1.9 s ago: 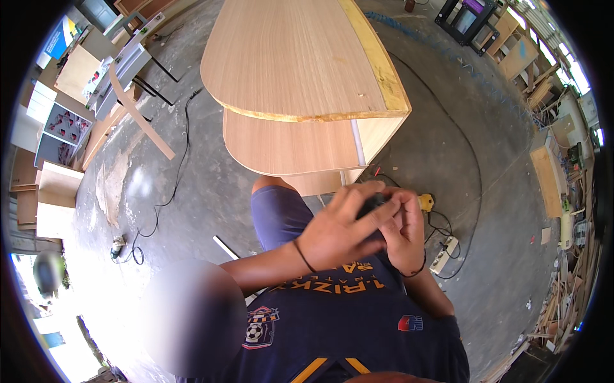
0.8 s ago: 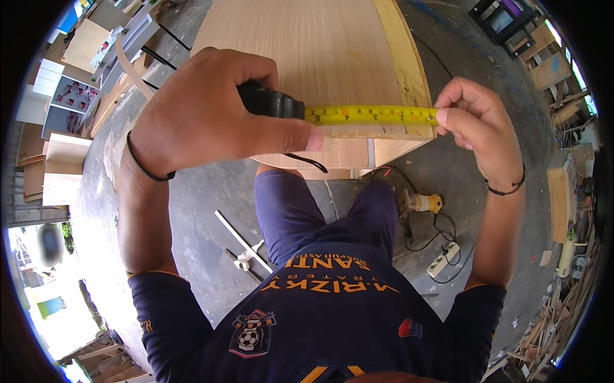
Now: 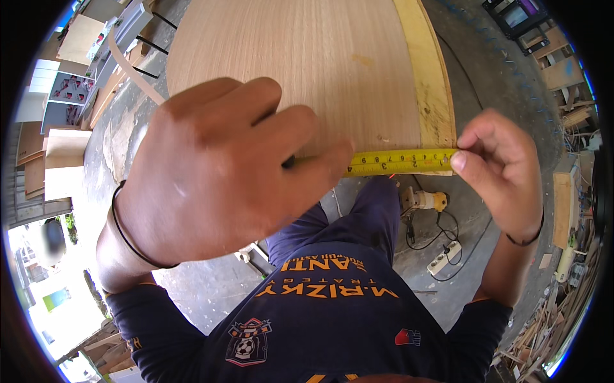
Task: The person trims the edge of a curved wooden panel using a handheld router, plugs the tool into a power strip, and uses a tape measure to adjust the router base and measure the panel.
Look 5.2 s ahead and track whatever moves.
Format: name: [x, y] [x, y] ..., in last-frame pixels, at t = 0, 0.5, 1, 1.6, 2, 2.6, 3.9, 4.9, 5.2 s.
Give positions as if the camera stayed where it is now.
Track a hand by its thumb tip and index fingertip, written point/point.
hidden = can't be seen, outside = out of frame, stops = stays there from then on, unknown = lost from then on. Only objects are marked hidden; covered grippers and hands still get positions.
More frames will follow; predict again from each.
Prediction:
black tape measure with yellow blade: [365, 164] [364, 176] [377, 192] [376, 194] [374, 191] [370, 182] [373, 187] [380, 154] [380, 164]
left hand: [289, 175]/[319, 143] [305, 188]/[328, 159] [313, 203]/[345, 182] [312, 203]/[341, 183] [309, 201]/[338, 180] [305, 191]/[334, 169] [313, 197]/[340, 171] [320, 168]/[345, 138] [319, 175]/[347, 148]
right hand: [456, 155]/[468, 152] [458, 176]/[473, 172] [460, 189]/[474, 182] [460, 191]/[471, 184] [456, 192]/[468, 186] [442, 205]/[459, 182] [449, 205]/[461, 183] [463, 172]/[466, 155] [464, 182]/[467, 164]

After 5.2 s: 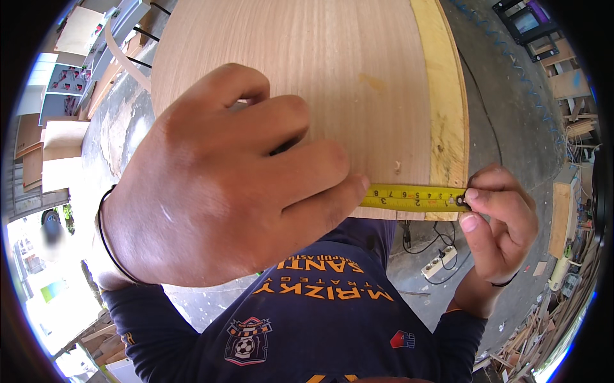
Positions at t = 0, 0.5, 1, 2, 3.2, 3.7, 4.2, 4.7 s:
black tape measure with yellow blade: [378, 196] [376, 204] [377, 203] [373, 202] [368, 220] [365, 216] [370, 193] [367, 185]
left hand: [311, 208]/[342, 181] [309, 214]/[344, 188] [307, 214]/[342, 189] [301, 212]/[336, 184] [304, 232]/[335, 206] [303, 223]/[326, 207] [297, 201]/[327, 179] [303, 197]/[326, 171]
right hand: [467, 215]/[472, 199] [463, 219]/[467, 211] [461, 220]/[468, 210] [459, 218]/[465, 210] [452, 232]/[461, 226] [450, 224]/[461, 219] [462, 214]/[470, 204] [461, 205]/[466, 198]

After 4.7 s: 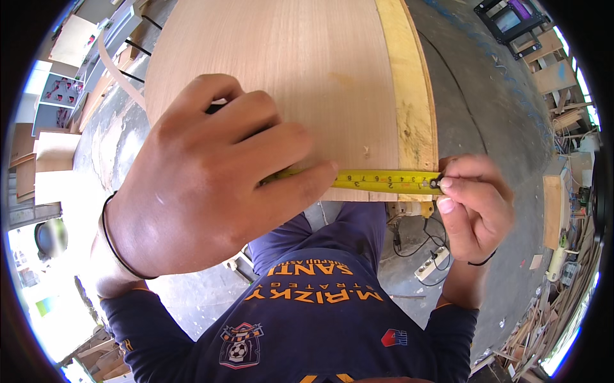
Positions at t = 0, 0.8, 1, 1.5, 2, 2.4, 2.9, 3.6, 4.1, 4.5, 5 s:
black tape measure with yellow blade: [347, 179] [351, 187] [354, 191] [352, 197] [364, 193] [373, 288] [350, 262] [324, 263] [326, 251] [325, 262] [301, 264]
yellow handheld router with wooden guide fence: [410, 208] [410, 208] [410, 208] [410, 208] [410, 208] [410, 208] [410, 208] [416, 202] [438, 296] [352, 333] [307, 329]
left hand: [287, 193]/[307, 166] [291, 200]/[312, 176] [295, 204]/[320, 179] [287, 205]/[319, 181] [280, 194]/[328, 179] [332, 287]/[350, 279] [343, 276]/[343, 279] [321, 276]/[326, 272] [326, 259]/[321, 237] [330, 291]/[338, 278] [322, 318]/[321, 277]
right hand: [443, 195]/[446, 186] [430, 198]/[446, 193] [430, 201]/[448, 197] [431, 204]/[449, 197] [448, 201]/[457, 202] [438, 281]/[447, 281] [404, 220]/[417, 206] [409, 213]/[421, 199] [425, 286]/[403, 257] [364, 311]/[339, 283] [341, 308]/[316, 285]

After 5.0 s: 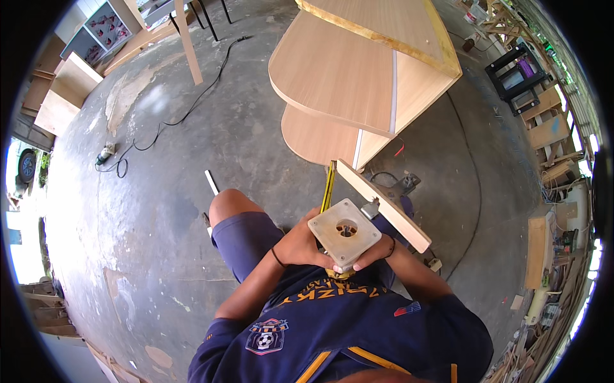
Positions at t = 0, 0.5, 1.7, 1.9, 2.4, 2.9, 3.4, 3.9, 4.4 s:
black tape measure with yellow blade: [327, 196] [284, 199] [312, 204] [309, 205] [350, 193] [376, 220] [323, 235] [311, 257] [321, 261]
yellow handheld router with wooden guide fence: [345, 233] [308, 229] [312, 231] [311, 232] [307, 227] [273, 178] [228, 171] [213, 179] [220, 180]
left hand: [337, 267]/[342, 220] [302, 257]/[303, 217] [313, 222]/[322, 220] [309, 224]/[319, 218] [300, 239]/[308, 221] [290, 213]/[285, 181] [264, 202]/[246, 172] [249, 202]/[233, 179] [266, 214]/[238, 174]
right hand: [353, 269]/[330, 237] [315, 269]/[299, 235] [313, 223]/[310, 208] [313, 225]/[308, 215] [331, 212]/[326, 209] [387, 218]/[383, 202] [328, 232]/[321, 216] [314, 250]/[303, 248] [320, 243]/[312, 246]

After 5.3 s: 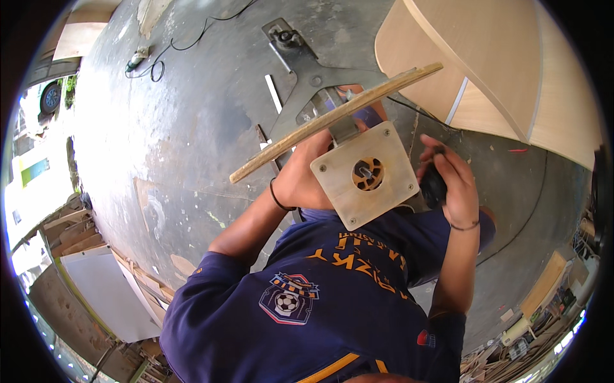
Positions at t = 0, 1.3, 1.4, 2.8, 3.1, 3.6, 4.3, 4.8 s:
black tape measure with yellow blade: [433, 184] [425, 140] [426, 159] [455, 177] stops
yellow handheld router with wooden guide fence: [366, 174] [387, 172] [385, 171] [402, 142] [403, 142] stops
left hand: [361, 205]/[364, 125] [382, 197]/[388, 130] [379, 196]/[383, 129] [407, 174]/[380, 118] [409, 174]/[381, 116] [410, 176]/[381, 117] [411, 174]/[382, 112] [408, 172]/[389, 119]
right hand: [437, 155]/[420, 142] [407, 132]/[401, 126] [420, 147]/[415, 143] [475, 201]/[477, 206] [475, 199]/[476, 202] stops

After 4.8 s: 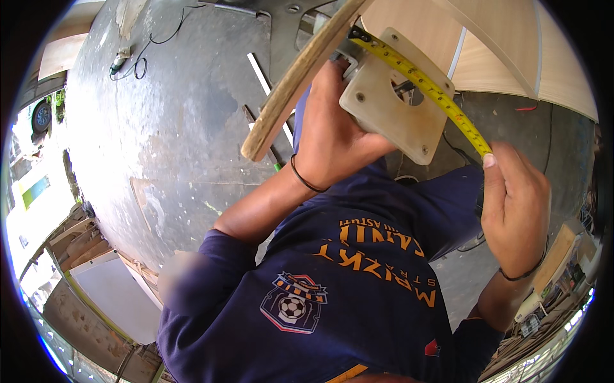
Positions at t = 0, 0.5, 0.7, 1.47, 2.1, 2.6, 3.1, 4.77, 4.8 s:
yellow handheld router with wooden guide fence: [400, 95] [400, 93] [400, 92] [404, 94] [408, 96] [408, 97] [411, 98] stops
left hand: [406, 130]/[374, 68] [403, 125]/[367, 66] [403, 126]/[369, 66] [411, 133]/[365, 64] [407, 129]/[364, 65] [410, 136]/[361, 62] [406, 128]/[362, 63] [412, 132]/[369, 59] [412, 132]/[369, 59]

